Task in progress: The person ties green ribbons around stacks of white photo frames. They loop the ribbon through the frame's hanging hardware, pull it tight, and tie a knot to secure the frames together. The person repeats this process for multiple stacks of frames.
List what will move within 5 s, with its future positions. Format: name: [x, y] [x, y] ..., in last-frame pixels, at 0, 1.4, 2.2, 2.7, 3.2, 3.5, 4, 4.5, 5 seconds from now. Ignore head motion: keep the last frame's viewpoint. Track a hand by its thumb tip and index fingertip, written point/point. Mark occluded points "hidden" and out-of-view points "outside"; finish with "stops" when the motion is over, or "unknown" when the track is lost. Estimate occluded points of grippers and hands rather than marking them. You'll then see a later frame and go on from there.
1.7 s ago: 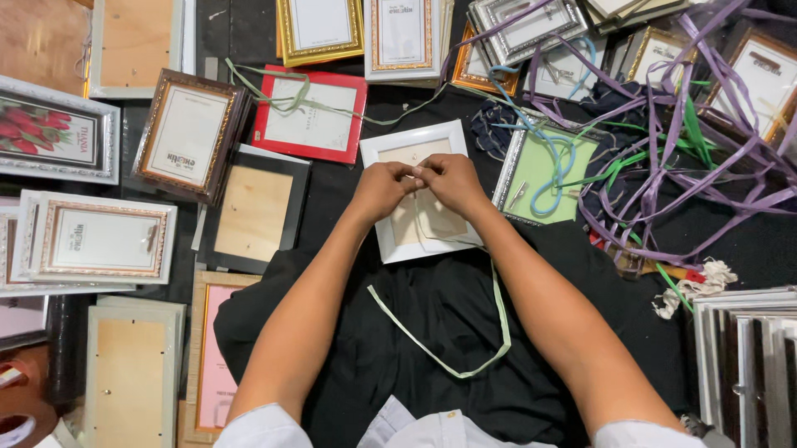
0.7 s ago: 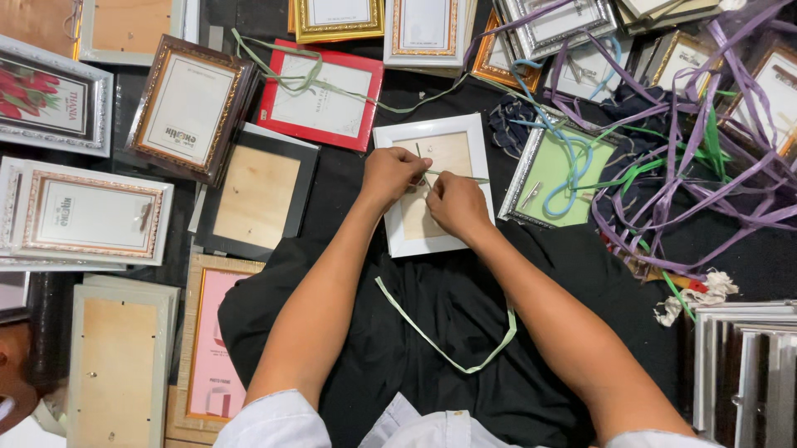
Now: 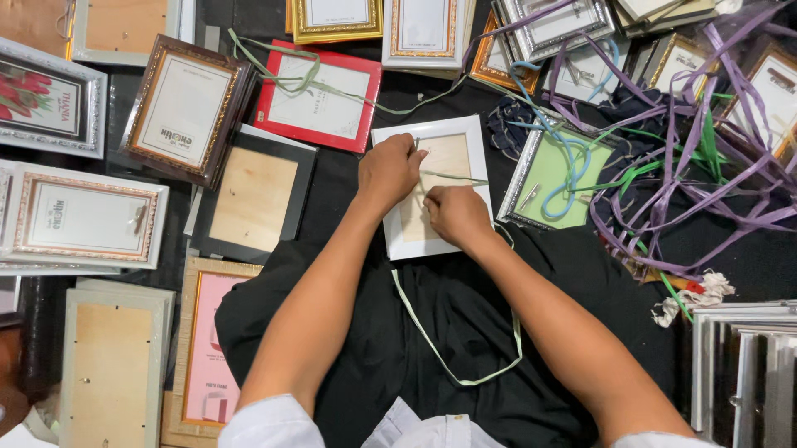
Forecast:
pale green ribbon: [436, 199] [443, 197] [441, 182] [428, 187] [425, 194] [428, 195] [429, 187] [439, 180] [437, 184]
left hand: [421, 153]/[412, 161] [429, 160]/[422, 156] [430, 165]/[427, 164] [428, 162]/[422, 166] [426, 155]/[421, 158] [429, 155]/[422, 161] [429, 150]/[422, 161] [445, 154]/[442, 158] [436, 158]/[425, 163]
right hand: [433, 203]/[430, 200] [428, 173]/[425, 175] [452, 188]/[455, 185] [432, 202]/[428, 196] [442, 224]/[439, 221] [449, 234]/[448, 231] [462, 208]/[462, 209] [456, 207]/[459, 204] [473, 207]/[476, 203]

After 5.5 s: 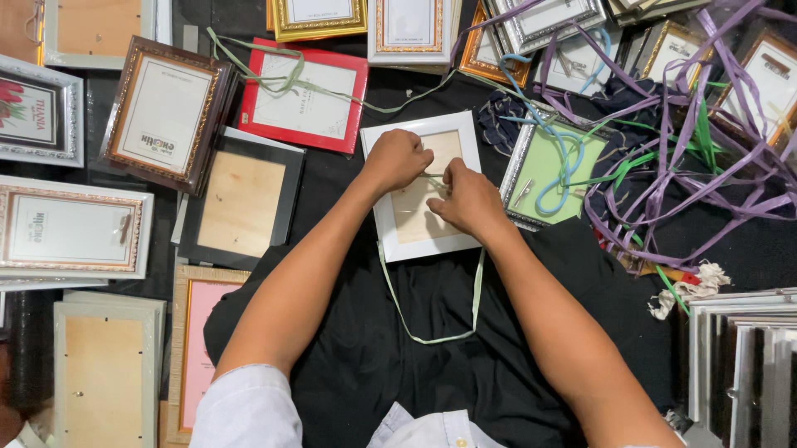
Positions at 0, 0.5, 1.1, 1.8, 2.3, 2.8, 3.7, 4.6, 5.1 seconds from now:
pale green ribbon: [431, 180] [419, 181] [417, 183] [416, 183] [414, 182] [419, 188] [414, 188] [419, 173] [416, 176]
left hand: [429, 153]/[416, 166] [431, 149]/[424, 166] [418, 136]/[422, 145] [415, 131]/[405, 137] [416, 129]/[406, 131] [433, 157]/[426, 167] [395, 189]/[389, 193] [409, 180]/[402, 177] [402, 197]/[393, 178]
right hand: [434, 202]/[449, 182] [423, 186]/[423, 190] [445, 239]/[440, 238] [443, 263]/[443, 261] [444, 265]/[447, 267] [428, 188]/[438, 164] [444, 162]/[442, 175] [433, 174]/[434, 162] [458, 157]/[452, 167]

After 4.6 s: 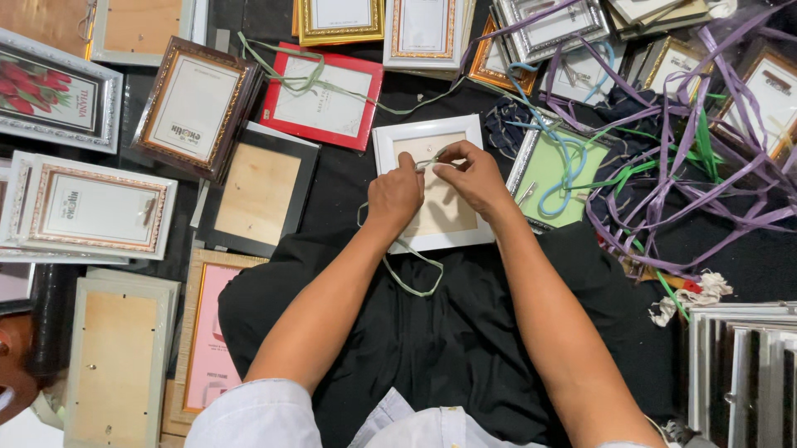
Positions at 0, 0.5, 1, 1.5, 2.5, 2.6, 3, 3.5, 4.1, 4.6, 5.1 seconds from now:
pale green ribbon: [425, 168] [422, 172] [421, 161] [414, 148] [465, 177] [462, 177] [382, 206] [333, 221] [421, 177] [419, 173] [400, 179]
left hand: [415, 175]/[409, 172] [408, 192]/[401, 174] [364, 158]/[373, 172] [372, 159]/[375, 174] [333, 166]/[336, 165] [350, 152]/[356, 150] [414, 140]/[404, 151] [337, 121]/[346, 118] [417, 167]/[424, 159] [425, 183]/[416, 155] [357, 144]/[354, 133]
right hand: [438, 169]/[440, 159] [462, 154]/[456, 164] [501, 147]/[498, 169] [487, 146]/[485, 167] [515, 126]/[504, 150] [502, 125]/[494, 144] [392, 237]/[396, 234] [357, 298]/[370, 300] [414, 193]/[411, 173] [427, 172]/[430, 169] [433, 168]/[430, 170]

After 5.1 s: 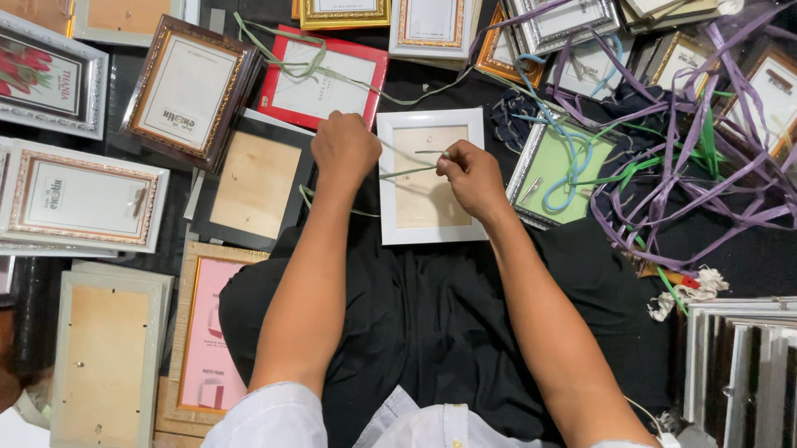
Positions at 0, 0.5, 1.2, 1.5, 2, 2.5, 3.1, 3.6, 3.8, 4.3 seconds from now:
pale green ribbon: [407, 172] [422, 159] [427, 169] [423, 161] [420, 168] [427, 176] [440, 178] stops
left hand: [364, 135]/[360, 123] [421, 166]/[425, 165] [425, 165]/[421, 165] [425, 170]/[423, 166] [419, 180]/[396, 174] [391, 179]/[380, 179] [428, 132]/[426, 152] [433, 136]/[434, 156] [426, 134]/[428, 156] [440, 163]/[425, 180]
right hand: [442, 161]/[439, 162] [443, 160]/[439, 156] [433, 172]/[436, 162] [436, 167]/[429, 158] [445, 155]/[448, 147] [469, 159]/[466, 150] [467, 144]/[469, 141] [473, 141]/[475, 139] [477, 137]/[481, 136] [462, 156]/[457, 163]

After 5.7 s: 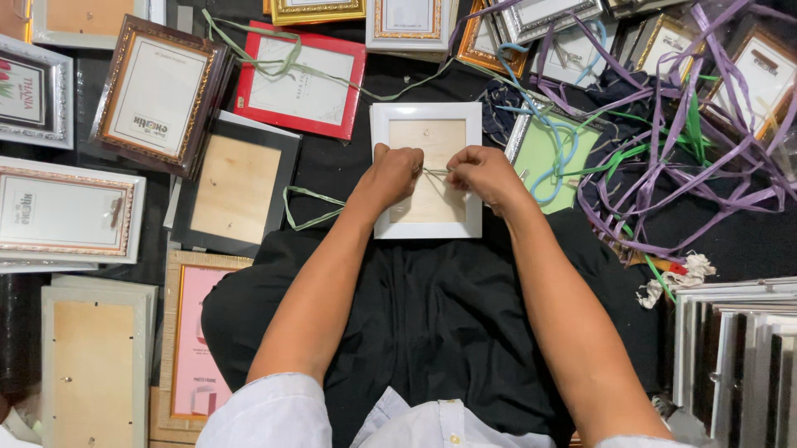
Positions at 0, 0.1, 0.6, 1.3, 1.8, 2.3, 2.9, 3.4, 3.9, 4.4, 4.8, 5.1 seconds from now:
right hand: [456, 169]/[449, 164] [451, 162]/[440, 167] [441, 167]/[445, 169] [449, 183]/[452, 182] [448, 172]/[443, 165] [448, 172]/[445, 165] [445, 170]/[445, 163] [449, 172]/[451, 169] [468, 177]/[464, 174] [444, 172]/[445, 156] [443, 170]/[446, 164] [445, 171]/[443, 164]

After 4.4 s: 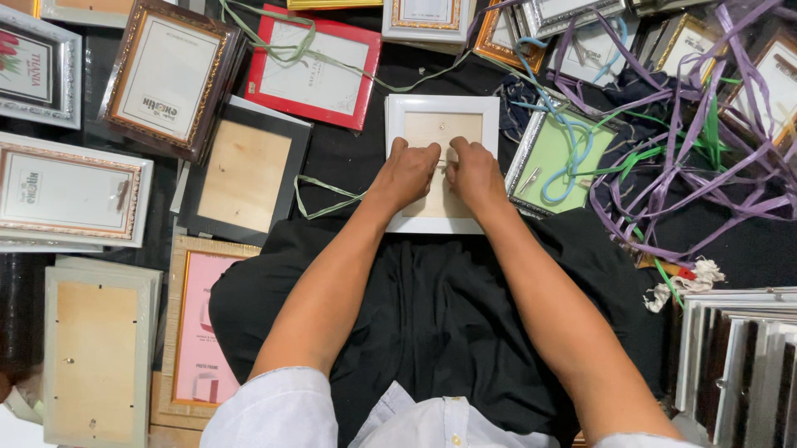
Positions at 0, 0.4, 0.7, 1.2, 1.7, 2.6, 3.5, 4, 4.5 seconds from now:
pale green ribbon: [442, 163] [441, 162] [442, 162] [447, 160] [446, 161] [432, 164] [416, 160] [425, 162] [424, 160]
left hand: [429, 162]/[429, 166] [429, 163]/[429, 166] [429, 162]/[429, 166] [425, 162]/[428, 166] [426, 163]/[429, 163] [428, 162]/[427, 158] [409, 125]/[402, 121] [438, 66]/[434, 77] [429, 73]/[429, 85]
right hand: [454, 166]/[455, 150] [453, 164]/[456, 158] [455, 166]/[453, 159] [474, 145]/[469, 141] [462, 155]/[475, 170] [436, 160]/[444, 177] [415, 235]/[436, 166] [448, 207]/[439, 167] [450, 224]/[438, 165]

